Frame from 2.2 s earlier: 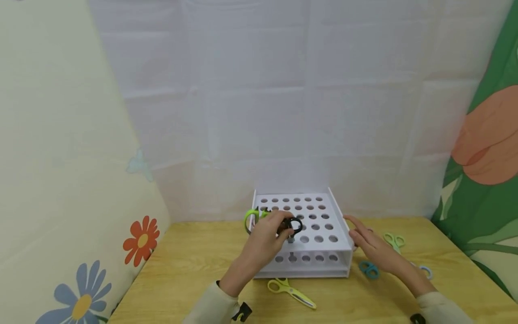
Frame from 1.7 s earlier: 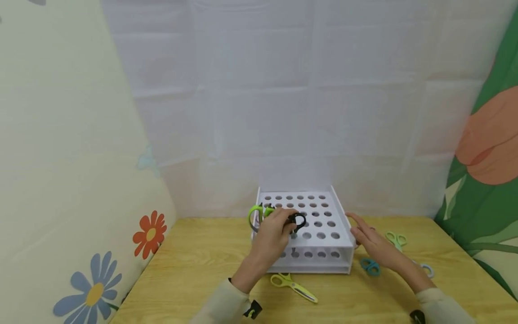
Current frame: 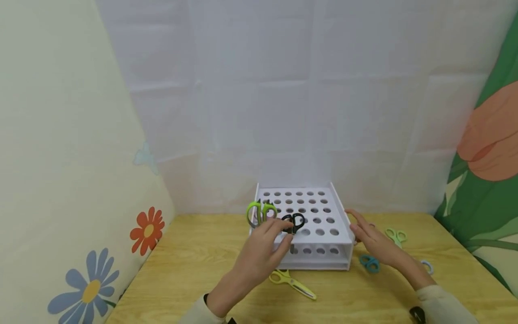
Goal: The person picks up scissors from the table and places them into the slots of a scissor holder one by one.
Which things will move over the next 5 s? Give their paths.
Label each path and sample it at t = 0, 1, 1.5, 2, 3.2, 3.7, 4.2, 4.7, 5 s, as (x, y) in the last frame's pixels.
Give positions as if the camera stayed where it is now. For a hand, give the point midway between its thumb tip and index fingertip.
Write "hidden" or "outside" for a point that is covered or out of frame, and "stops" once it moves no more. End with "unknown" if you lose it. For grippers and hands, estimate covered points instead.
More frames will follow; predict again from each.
yellow scissors: (291, 283) (291, 283) (291, 283) (290, 282) (292, 281) (292, 272) (289, 272) (284, 273) (282, 278)
left hand: (283, 231) (260, 263) (261, 274) (267, 277) (272, 283) (275, 274) (273, 266) (273, 261) (274, 261)

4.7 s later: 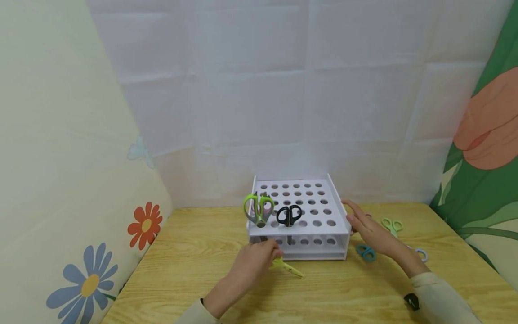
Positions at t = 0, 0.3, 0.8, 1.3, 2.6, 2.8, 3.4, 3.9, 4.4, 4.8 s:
yellow scissors: (282, 265) (280, 270) (283, 267) (279, 263) (312, 220) (315, 215) (312, 209) (318, 215) (319, 221) (320, 223)
left hand: (271, 253) (272, 253) (278, 253) (280, 250) (307, 206) (308, 197) (307, 193) (315, 202) (314, 211) (313, 213)

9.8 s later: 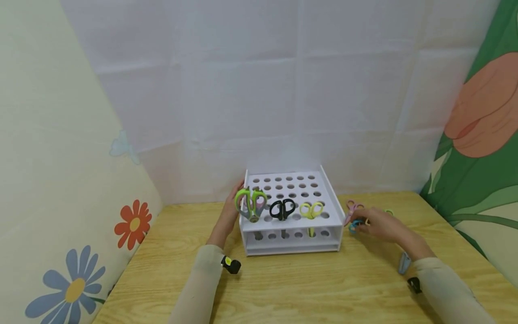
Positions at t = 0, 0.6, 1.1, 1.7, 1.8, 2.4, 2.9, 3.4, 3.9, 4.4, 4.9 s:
small teal scissors: (359, 224) (363, 214) (365, 201) (363, 182) (359, 181) (329, 184) (323, 193) (323, 199) stops
right hand: (344, 227) (349, 211) (354, 199) (360, 182) (355, 181) (324, 180) (314, 190) (312, 194) stops

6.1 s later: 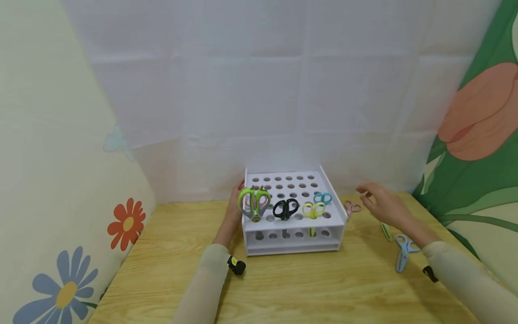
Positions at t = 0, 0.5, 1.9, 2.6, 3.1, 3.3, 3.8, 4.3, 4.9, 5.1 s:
pale green scissors: (384, 229) (384, 229) (381, 222) (377, 220) (375, 217) (374, 215) (374, 208) (363, 194) (351, 179) (342, 176)
right hand: (350, 194) (366, 208) (368, 211) (361, 208) (362, 204) (364, 203) (369, 196) (363, 182) (350, 168) (343, 165)

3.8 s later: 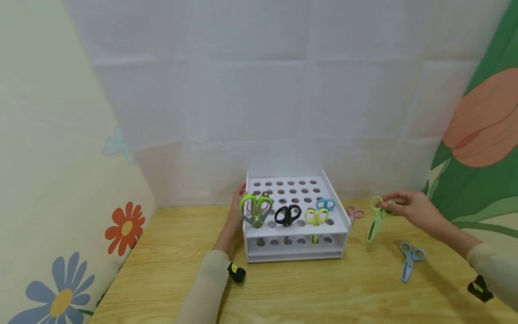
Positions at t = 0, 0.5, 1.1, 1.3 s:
pale green scissors: (379, 215) (369, 201) (356, 185) (347, 183)
right hand: (373, 202) (367, 188) (354, 173) (346, 170)

